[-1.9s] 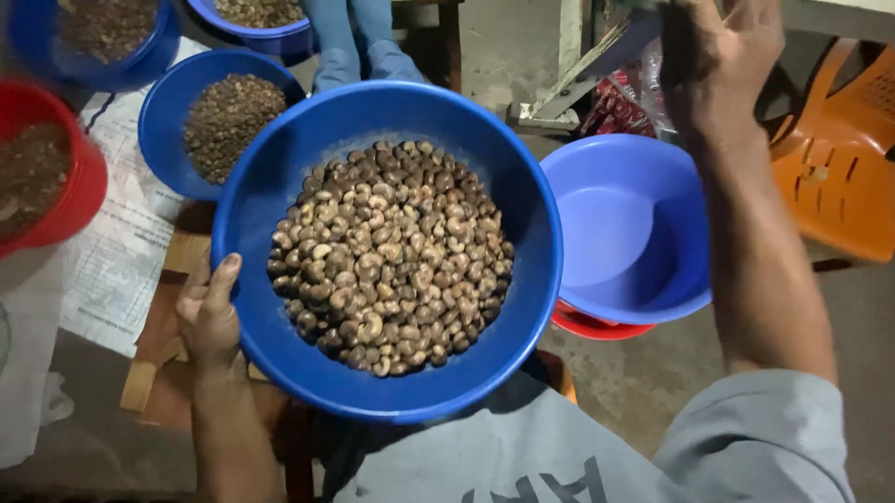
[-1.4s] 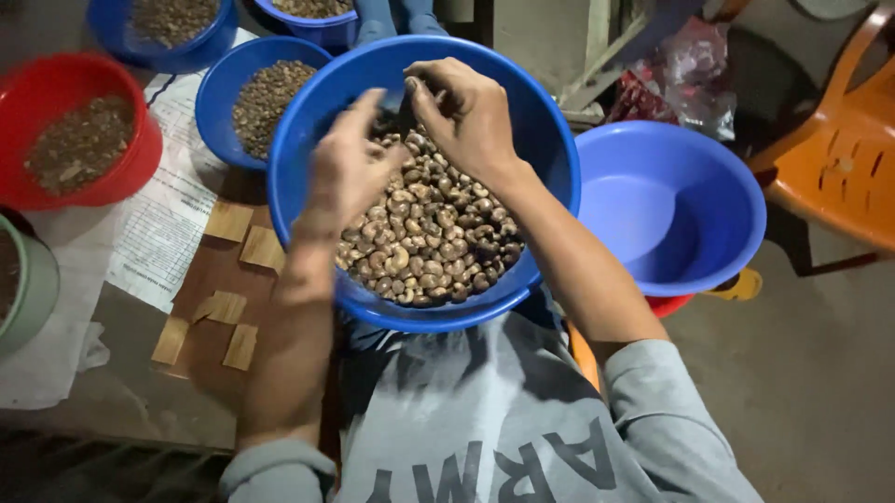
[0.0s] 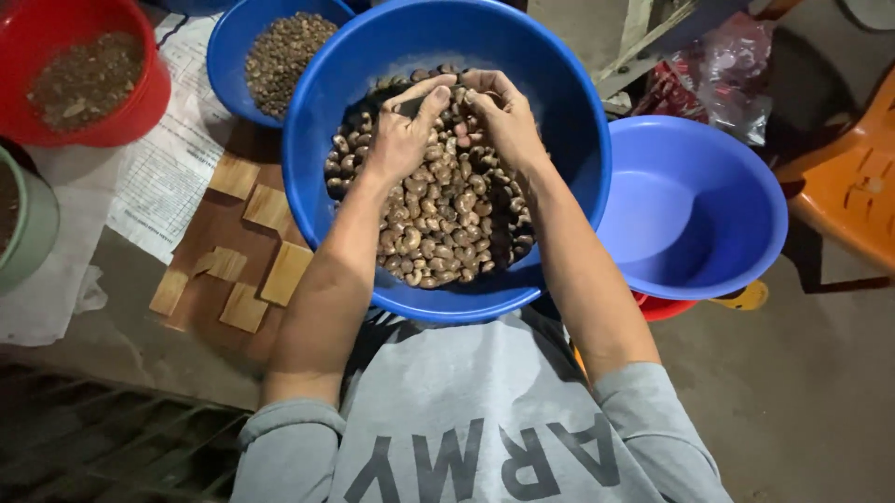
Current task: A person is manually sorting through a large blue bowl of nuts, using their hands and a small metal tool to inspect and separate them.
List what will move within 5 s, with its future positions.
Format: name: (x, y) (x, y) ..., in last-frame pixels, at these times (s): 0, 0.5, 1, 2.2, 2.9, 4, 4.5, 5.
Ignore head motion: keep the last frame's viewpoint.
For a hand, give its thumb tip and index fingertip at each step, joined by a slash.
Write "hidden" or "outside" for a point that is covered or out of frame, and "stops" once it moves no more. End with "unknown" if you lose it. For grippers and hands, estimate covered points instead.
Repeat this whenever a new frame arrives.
small metal blade: (410, 106) (407, 101) (399, 95) (414, 101) (411, 97) (334, 82) (390, 108) (404, 110)
left hand: (444, 93)/(453, 82) (445, 89)/(455, 74) (438, 84)/(453, 72) (448, 90)/(460, 76) (445, 86)/(459, 77) (379, 73)/(384, 69) (413, 99)/(415, 83) (420, 98)/(413, 76)
right hand: (472, 95)/(466, 83) (471, 94)/(461, 85) (469, 94)/(461, 88) (482, 91)/(473, 88) (468, 103)/(471, 95) (667, 148)/(667, 148) (644, 128)/(645, 121) (464, 160)/(450, 132)

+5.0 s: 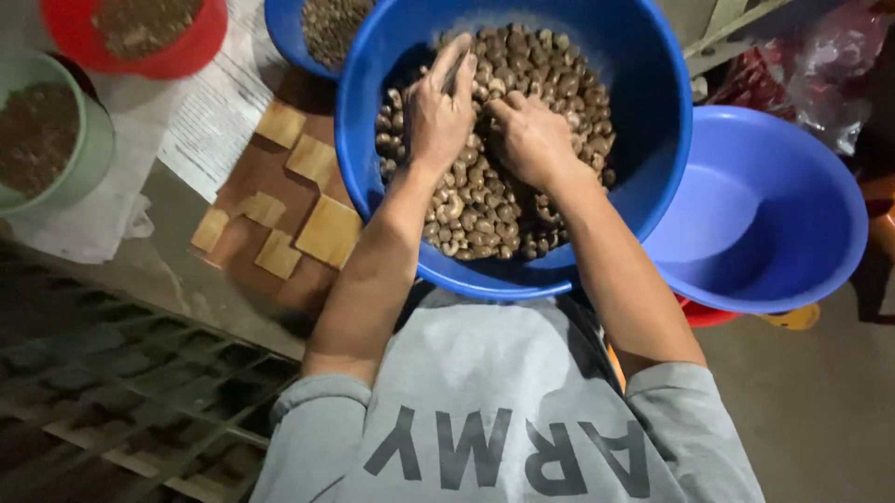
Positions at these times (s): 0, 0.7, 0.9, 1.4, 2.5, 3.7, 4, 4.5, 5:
left hand: (469, 66)/(464, 40) (497, 79)/(507, 59) (498, 76)/(508, 58) (488, 65)/(499, 47) (484, 67)/(497, 53) (498, 82)/(505, 67) (492, 77)/(502, 65) (483, 72)/(490, 55) (482, 68)/(486, 49)
right hand: (507, 137)/(496, 105) (510, 78)/(500, 70) (513, 73)/(504, 63) (519, 72)/(513, 58) (511, 81)/(512, 56) (505, 93)/(510, 69) (504, 98)/(511, 70) (710, 103)/(731, 91) (688, 166)/(702, 155)

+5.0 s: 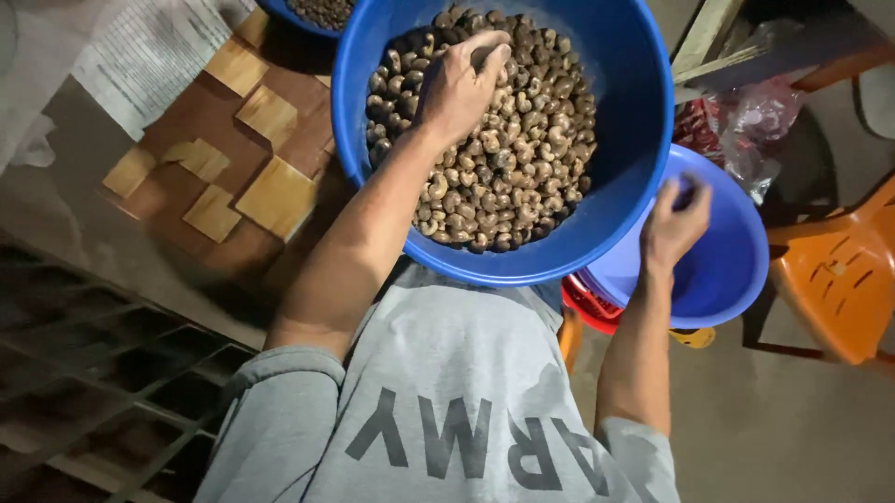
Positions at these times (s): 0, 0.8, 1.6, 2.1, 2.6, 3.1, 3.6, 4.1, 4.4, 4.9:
small metal blade: (481, 57) (474, 57) (485, 62) (480, 63) (480, 65) (480, 57) (480, 53) (472, 55) (459, 61) (474, 67)
cashew nut: hidden hidden (532, 74) (525, 81) (529, 75) (537, 68) (539, 60) (567, 54) hidden hidden
left hand: (503, 52)/(508, 34) (506, 51)/(512, 35) (524, 67)/(536, 54) (519, 70)/(528, 57) (523, 70)/(532, 57) (525, 66)/(533, 48) (529, 61)/(538, 50) (516, 58)/(521, 45) (495, 56)/(501, 43) (497, 65)/(504, 51)
right hand: (666, 185)/(678, 178) (511, 96)/(507, 84) (537, 80)/(536, 44) (526, 91)/(534, 54) (532, 84)/(529, 59) (540, 74)/(532, 55) (540, 75)/(544, 48) (562, 64)/(571, 45) (718, 121)/(730, 115) (646, 225)/(655, 220)

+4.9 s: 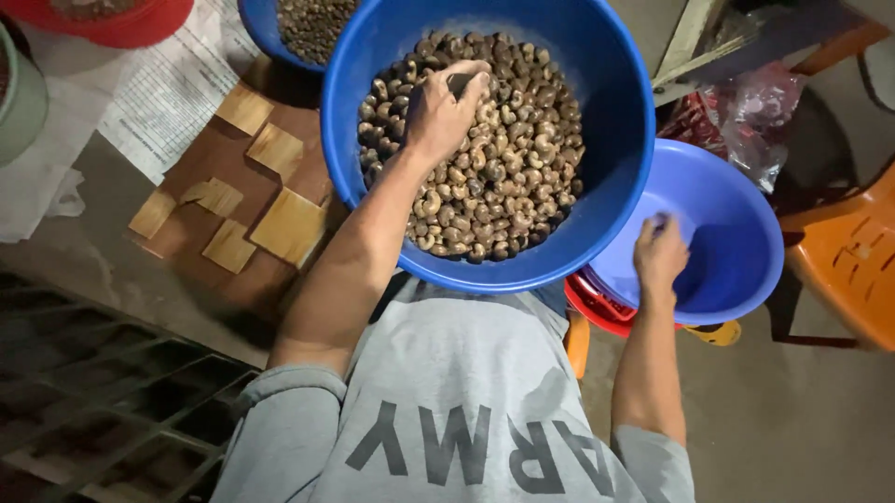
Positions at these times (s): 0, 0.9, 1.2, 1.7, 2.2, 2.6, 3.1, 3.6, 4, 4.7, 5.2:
left hand: (481, 78)/(488, 65) (480, 67)/(480, 51) (491, 81)/(498, 64) (498, 83)/(504, 61) (499, 74)/(503, 58) (497, 73)/(502, 60) (494, 82)/(499, 70) (500, 77)/(504, 72) (504, 78)/(507, 69) (509, 80)/(513, 67) (479, 70)/(485, 54)
right hand: (650, 221)/(659, 216) (500, 127)/(497, 108) (508, 80)/(505, 81) (517, 74)/(509, 67) (518, 79)/(516, 68) (517, 80)/(512, 68) (497, 95)/(505, 64) (507, 96)/(500, 61) (506, 98)/(499, 63) (514, 79)/(497, 64) (656, 66)/(660, 47)

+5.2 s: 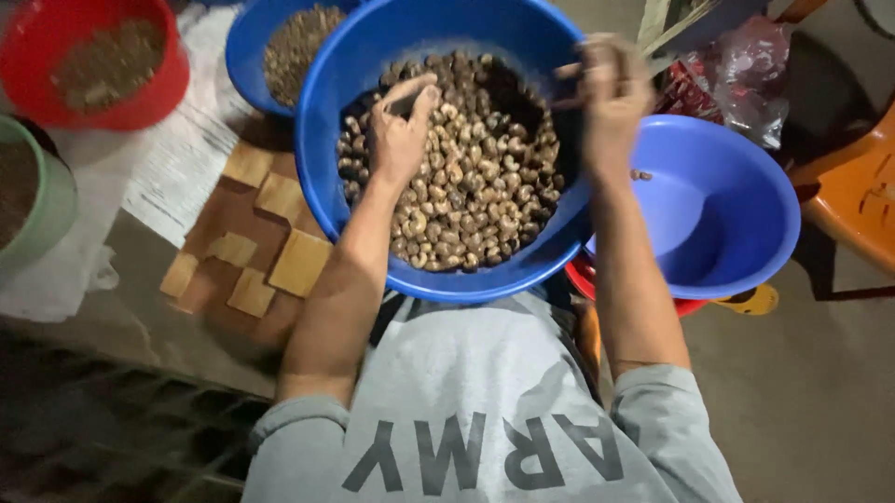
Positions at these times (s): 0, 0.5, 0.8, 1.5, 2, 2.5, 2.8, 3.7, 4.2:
left hand: (431, 96)/(434, 80) (429, 101)/(432, 86) (429, 96)/(430, 82) (418, 87)/(418, 71) (439, 99)/(446, 86) (434, 97)/(439, 84) (438, 99)/(443, 85) (433, 96)/(442, 82) (426, 97)/(429, 82)
right hand: (585, 63)/(589, 43) (608, 229)/(613, 233) (634, 117)/(632, 108) (445, 171)/(430, 142) (453, 104)/(453, 83) (448, 104)/(446, 84) (452, 101)/(443, 82) (451, 98)/(440, 82) (454, 102)/(451, 88)

